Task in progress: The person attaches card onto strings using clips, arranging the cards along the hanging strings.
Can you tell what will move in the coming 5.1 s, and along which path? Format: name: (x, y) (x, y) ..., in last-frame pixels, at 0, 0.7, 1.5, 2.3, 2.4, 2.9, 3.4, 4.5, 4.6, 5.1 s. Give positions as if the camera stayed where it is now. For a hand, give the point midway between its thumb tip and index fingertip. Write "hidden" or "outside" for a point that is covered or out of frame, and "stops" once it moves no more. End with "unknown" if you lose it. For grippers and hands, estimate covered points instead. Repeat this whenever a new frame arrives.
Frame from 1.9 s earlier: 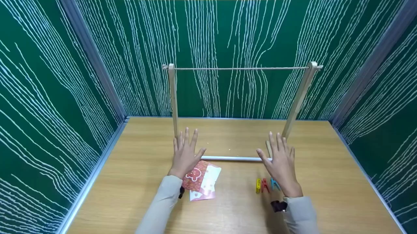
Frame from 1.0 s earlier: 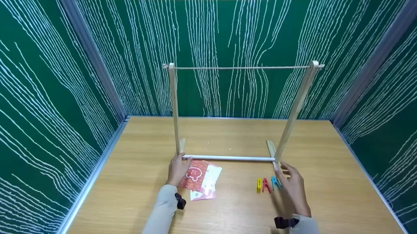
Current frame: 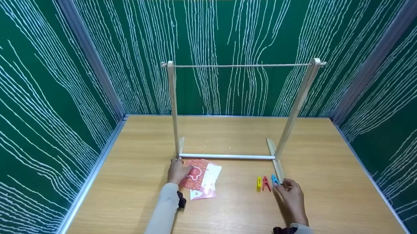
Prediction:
right hand: (288, 181) (287, 185) (285, 186) (283, 185) (283, 185) (283, 185) (286, 185) (289, 179) (288, 178) (288, 166)

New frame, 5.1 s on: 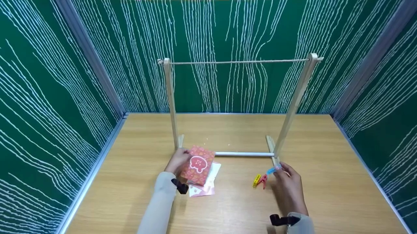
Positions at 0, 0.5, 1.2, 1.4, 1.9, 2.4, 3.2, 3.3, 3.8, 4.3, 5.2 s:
red card with bear drawing: (198, 165) (221, 149) (243, 129) (248, 123) (257, 108) (266, 95) (272, 84) (272, 84) (272, 82) (274, 83) (274, 86)
blue clothespin: (273, 170) (272, 153) (273, 123) (275, 113) (280, 91) (284, 77) (290, 64) (290, 62) (290, 59) (289, 61) (287, 64)
left hand: (201, 155) (221, 138) (241, 120) (246, 113) (256, 98) (263, 86) (268, 76) (268, 75) (268, 74) (270, 75) (270, 77)
right hand: (287, 162) (285, 146) (287, 116) (289, 107) (296, 87) (300, 72) (306, 59) (307, 57) (306, 52) (304, 51) (300, 53)

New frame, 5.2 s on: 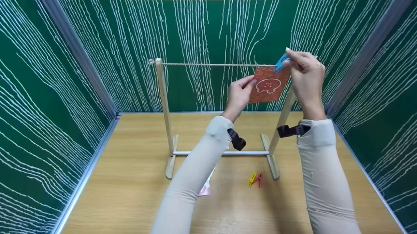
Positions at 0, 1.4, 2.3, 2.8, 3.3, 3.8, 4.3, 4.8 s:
white and pink card: (209, 178) (209, 178) (209, 178) (209, 178) (209, 178) (209, 178) (194, 176) (194, 176)
left hand: (264, 76) (250, 83) (220, 124) (211, 148) (205, 159) (205, 165) stops
right hand: (294, 52) (303, 64) (279, 112) (272, 141) (269, 157) (268, 166) (268, 170) (265, 171)

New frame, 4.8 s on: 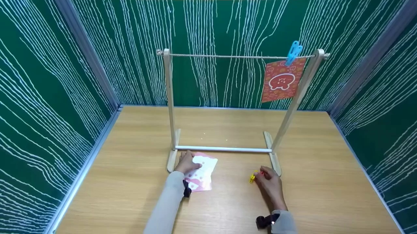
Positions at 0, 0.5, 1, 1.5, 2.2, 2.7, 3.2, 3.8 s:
right hand: (267, 169) (270, 173) (268, 175) (267, 176) (267, 178) (269, 176) (270, 172) (273, 170)

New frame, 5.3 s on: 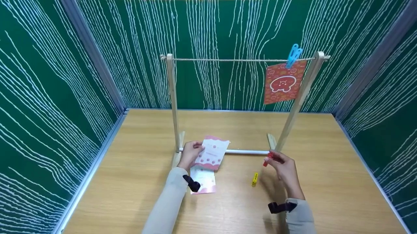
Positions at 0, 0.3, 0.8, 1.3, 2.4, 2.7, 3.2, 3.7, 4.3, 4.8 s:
white and pink card: (212, 153) (215, 146) (222, 132) (229, 122) (238, 92) (240, 84) (242, 81) stops
red clothespin: (268, 159) (266, 152) (261, 135) (261, 120) (265, 75) (266, 66) (266, 57) (263, 54) (255, 58) (252, 61)
left hand: (212, 144) (215, 139) (221, 126) (227, 116) (235, 87) (237, 79) (238, 75) stops
right hand: (277, 152) (274, 146) (269, 131) (272, 115) (277, 70) (280, 60) (279, 50) (276, 46) (266, 48) (263, 50)

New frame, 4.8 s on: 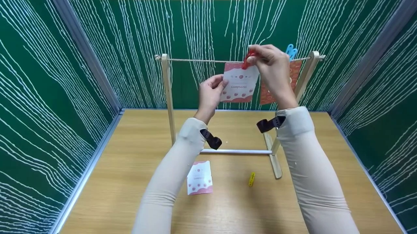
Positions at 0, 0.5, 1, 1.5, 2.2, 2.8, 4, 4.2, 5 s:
left hand: (236, 77) (236, 79) (233, 78) (231, 78) (224, 84) (213, 100) (204, 145) (203, 150) (202, 160)
right hand: (258, 50) (255, 53) (254, 54) (258, 52) (270, 62) (274, 76) (269, 134) (267, 142) (265, 170)

